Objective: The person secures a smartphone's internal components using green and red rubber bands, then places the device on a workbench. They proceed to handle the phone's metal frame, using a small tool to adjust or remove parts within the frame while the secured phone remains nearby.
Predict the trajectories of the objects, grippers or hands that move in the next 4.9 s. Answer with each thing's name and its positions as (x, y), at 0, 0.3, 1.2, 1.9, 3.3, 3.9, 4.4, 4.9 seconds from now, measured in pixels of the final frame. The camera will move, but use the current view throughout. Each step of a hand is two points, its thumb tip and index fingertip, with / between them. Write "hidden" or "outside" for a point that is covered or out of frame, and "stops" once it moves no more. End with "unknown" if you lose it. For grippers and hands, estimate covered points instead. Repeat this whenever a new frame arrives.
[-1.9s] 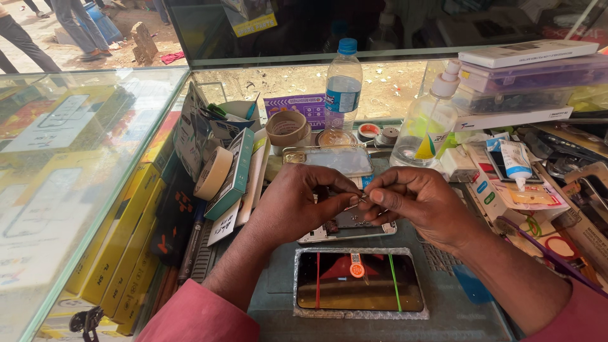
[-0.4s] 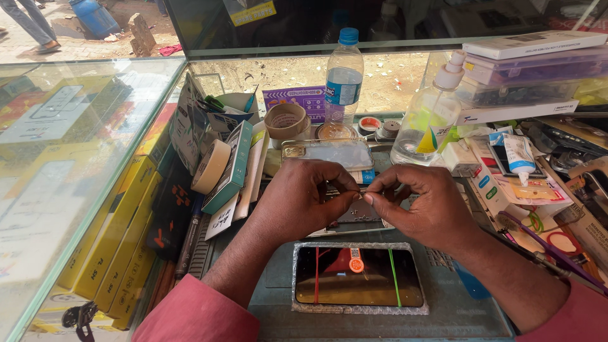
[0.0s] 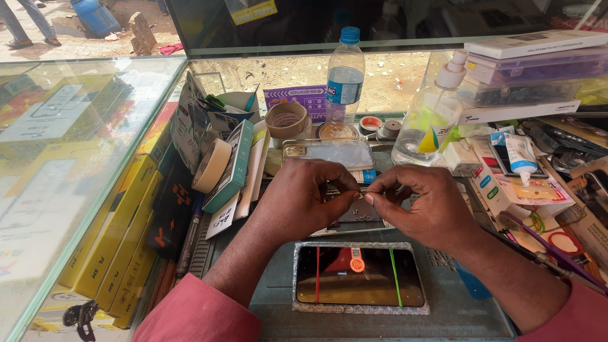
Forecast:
silver phone frame: (346, 215) (346, 215) (343, 215) (344, 208) (349, 205) (356, 189) (364, 167) (367, 166)
tiny thin metal piece: (361, 193) (357, 199) (361, 205) (355, 222) (356, 219) (360, 203) hidden hidden
left hand: (353, 197)/(351, 191) (353, 197)/(351, 195) (324, 229)/(329, 224) (329, 227)/(331, 223) (337, 227)/(340, 220) (345, 214)/(342, 205) (351, 203)/(350, 192) (355, 205)/(354, 195)
right hand: (371, 200)/(371, 195) (369, 201)/(369, 195) (369, 208)/(371, 206) (364, 228)/(368, 219) (365, 232)/(374, 219) (370, 213)/(374, 203) (379, 205)/(386, 196) (382, 203)/(392, 194)

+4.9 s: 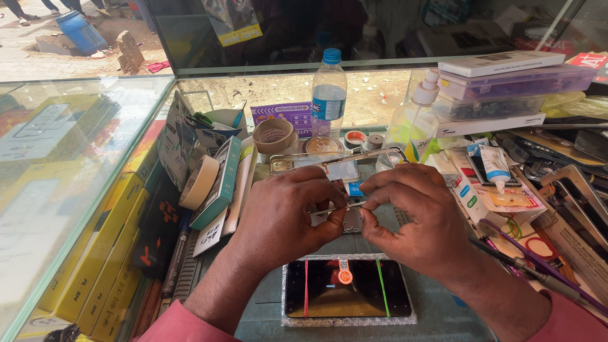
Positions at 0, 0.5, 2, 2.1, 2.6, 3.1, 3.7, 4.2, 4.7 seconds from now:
silver phone frame: (348, 181) (348, 178) (347, 175) (347, 174) (347, 175) (346, 180) (346, 188) (347, 198) (347, 202)

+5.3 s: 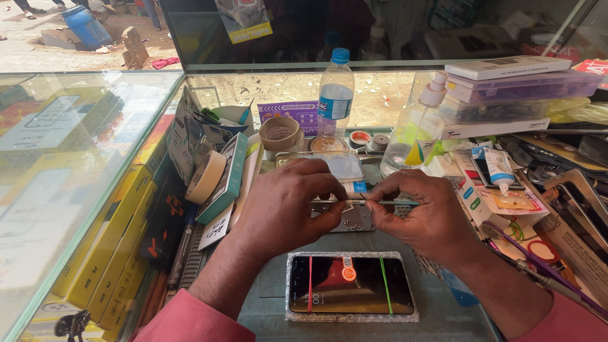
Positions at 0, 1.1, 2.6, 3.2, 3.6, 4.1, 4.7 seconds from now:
silver phone frame: (355, 201) (359, 200) (367, 200) (368, 185) (367, 170) (370, 172) (376, 174)
left hand: (339, 208)/(336, 202) (340, 210)/(339, 199) (346, 207)/(347, 199) (316, 174)/(317, 197) (321, 179)/(326, 176) (327, 189)/(324, 189) (332, 189)/(334, 182)
right hand: (371, 212)/(373, 201) (373, 211)/(379, 201) (379, 208)/(384, 200) (380, 209)/(393, 205) (377, 208)/(387, 202) (382, 203)/(387, 200) (383, 204)/(384, 190)

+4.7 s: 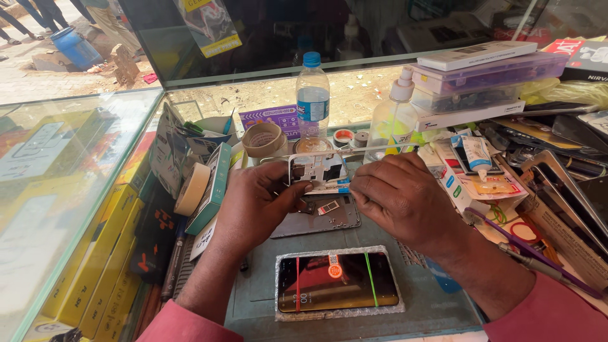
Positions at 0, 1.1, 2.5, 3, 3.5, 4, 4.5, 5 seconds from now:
silver phone frame: (347, 170) (348, 171) (337, 198) (341, 176) (343, 169) stops
left hand: (306, 188)/(309, 181) (305, 186)/(307, 181) (305, 209)/(297, 213) (302, 189)/(300, 186) (304, 183)/(299, 180) (301, 186)/(297, 174) (309, 183)/(303, 171) (311, 180)/(321, 175)
right hand: (356, 199)/(355, 186) (353, 198)/(358, 187) (362, 198)/(362, 191) (377, 177)/(381, 171) (374, 186)/(381, 179) (369, 189)/(374, 182) stops

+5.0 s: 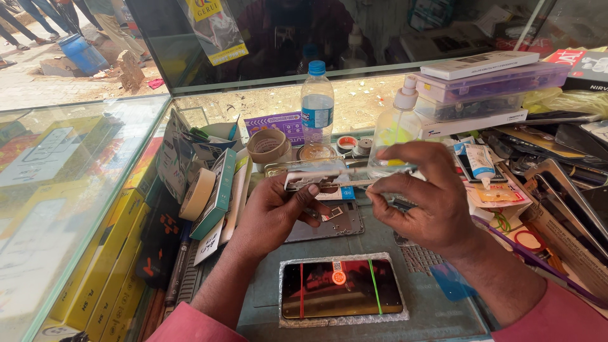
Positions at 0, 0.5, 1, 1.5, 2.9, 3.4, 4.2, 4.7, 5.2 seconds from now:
silver phone frame: (342, 179) (342, 173) (345, 175) (344, 177) (318, 161) (314, 162) (315, 167) (315, 172) (324, 163)
left hand: (315, 187)/(324, 182) (318, 187)/(327, 194) (326, 193)/(335, 197) (324, 193)/(335, 193) (286, 167)/(300, 180) (281, 168)/(294, 177) (283, 171)/(295, 182) (286, 172)/(298, 185) (296, 175)/(306, 189)
right hand: (370, 198)/(376, 191) (362, 203)/(365, 199) (361, 206)/(354, 197) (356, 210)/(353, 199) (349, 231)/(352, 225) (370, 190)/(372, 188) (372, 187)/(370, 181) (368, 187)/(370, 179) (371, 179)/(373, 173)

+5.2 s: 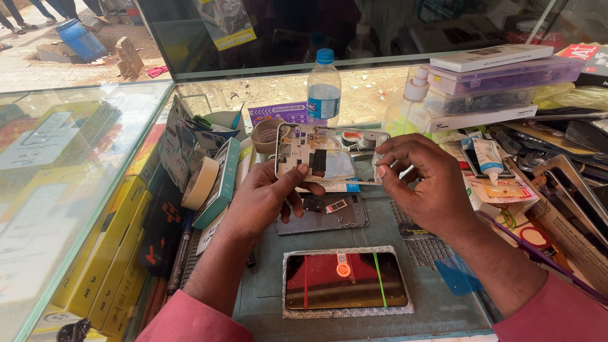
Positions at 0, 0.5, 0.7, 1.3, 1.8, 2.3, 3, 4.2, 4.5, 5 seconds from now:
silver phone frame: (333, 154) (331, 151) (332, 150) (334, 153) (343, 156) (354, 164) (352, 160) (351, 161) (349, 164) (361, 173)
left hand: (304, 165)/(312, 180) (309, 169)/(319, 180) (309, 169)/(315, 185) (310, 172)/(312, 183) (311, 172)/(315, 173) (319, 178)/(326, 178) (318, 175)/(324, 186) (320, 176)/(323, 191) (320, 178)/(323, 193) (328, 185)/(337, 189)
right hand: (381, 171)/(383, 166) (384, 164)/(387, 160) (387, 163)/(386, 160) (389, 162)/(391, 162) (385, 175)/(388, 168) (369, 192)/(374, 181) (366, 195)/(370, 183) (373, 185)/(374, 178) (374, 183)/(379, 177) (364, 198)/(367, 185)

